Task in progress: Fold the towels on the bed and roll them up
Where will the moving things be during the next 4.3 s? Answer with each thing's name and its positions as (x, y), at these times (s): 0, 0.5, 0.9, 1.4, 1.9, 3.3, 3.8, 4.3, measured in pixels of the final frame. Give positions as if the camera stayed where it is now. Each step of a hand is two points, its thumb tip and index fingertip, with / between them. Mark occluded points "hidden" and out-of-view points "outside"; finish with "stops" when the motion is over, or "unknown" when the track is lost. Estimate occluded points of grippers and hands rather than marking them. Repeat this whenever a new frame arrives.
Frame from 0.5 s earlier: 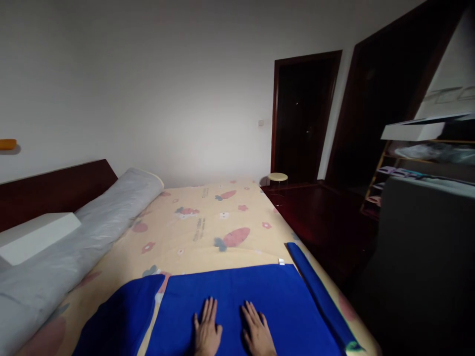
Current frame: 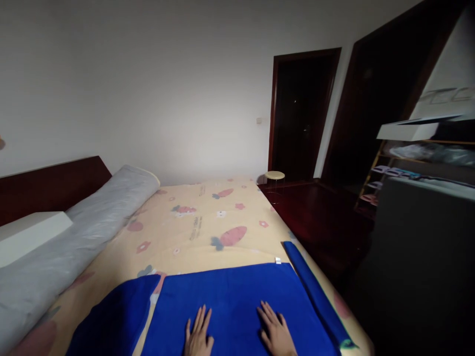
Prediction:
left hand: (204, 343)/(210, 311) (162, 345)/(165, 320) (230, 346)/(236, 316) (174, 355)/(175, 327) (161, 353)/(161, 321) (221, 318)/(225, 292) (182, 294)/(182, 280) (175, 293)/(172, 281)
right hand: (265, 331)/(257, 309) (290, 330)/(287, 311) (240, 346)/(229, 322) (289, 342)/(285, 321) (301, 339)/(296, 317) (245, 308)/(240, 293) (278, 282)/(280, 271) (280, 282)/(282, 270)

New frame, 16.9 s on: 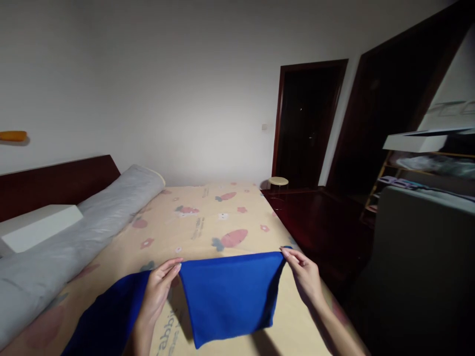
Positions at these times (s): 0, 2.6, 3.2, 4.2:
blue towel with white tag: (231, 295) (237, 306) stops
left hand: (180, 266)/(181, 260) outside (233, 354)/(234, 335) (215, 348)/(220, 331)
right hand: (282, 252)/(280, 249) (283, 349)/(279, 343) outside/(236, 340) (271, 345)/(263, 332)

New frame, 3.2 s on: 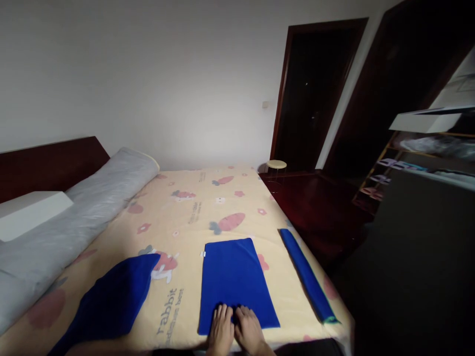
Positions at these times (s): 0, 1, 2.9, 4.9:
left hand: (230, 325)/(231, 308) (213, 321)/(218, 306) unknown
right hand: (240, 328)/(233, 313) (266, 317)/(259, 306) (241, 287)/(232, 276) (264, 293)/(259, 279)

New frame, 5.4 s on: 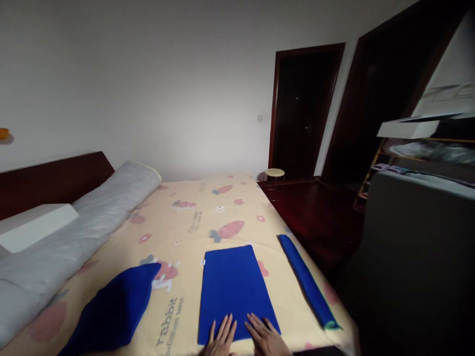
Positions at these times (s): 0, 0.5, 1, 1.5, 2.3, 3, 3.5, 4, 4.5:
left hand: (233, 355)/(238, 322) (214, 352)/(216, 335) (207, 355)/(217, 336) (203, 350)/(214, 332) (197, 335)/(203, 336) (196, 329)/(200, 329) (207, 330)/(208, 323) (212, 329)/(218, 315) (250, 354)/(250, 321)
right hand: (260, 352)/(244, 325) (272, 349)/(265, 336) (282, 347)/(266, 325) (280, 331)/(270, 326) (283, 328)/(276, 320) (282, 322)/(274, 313) (283, 322)/(271, 311) (274, 321)/(269, 311) (273, 320)/(268, 312)

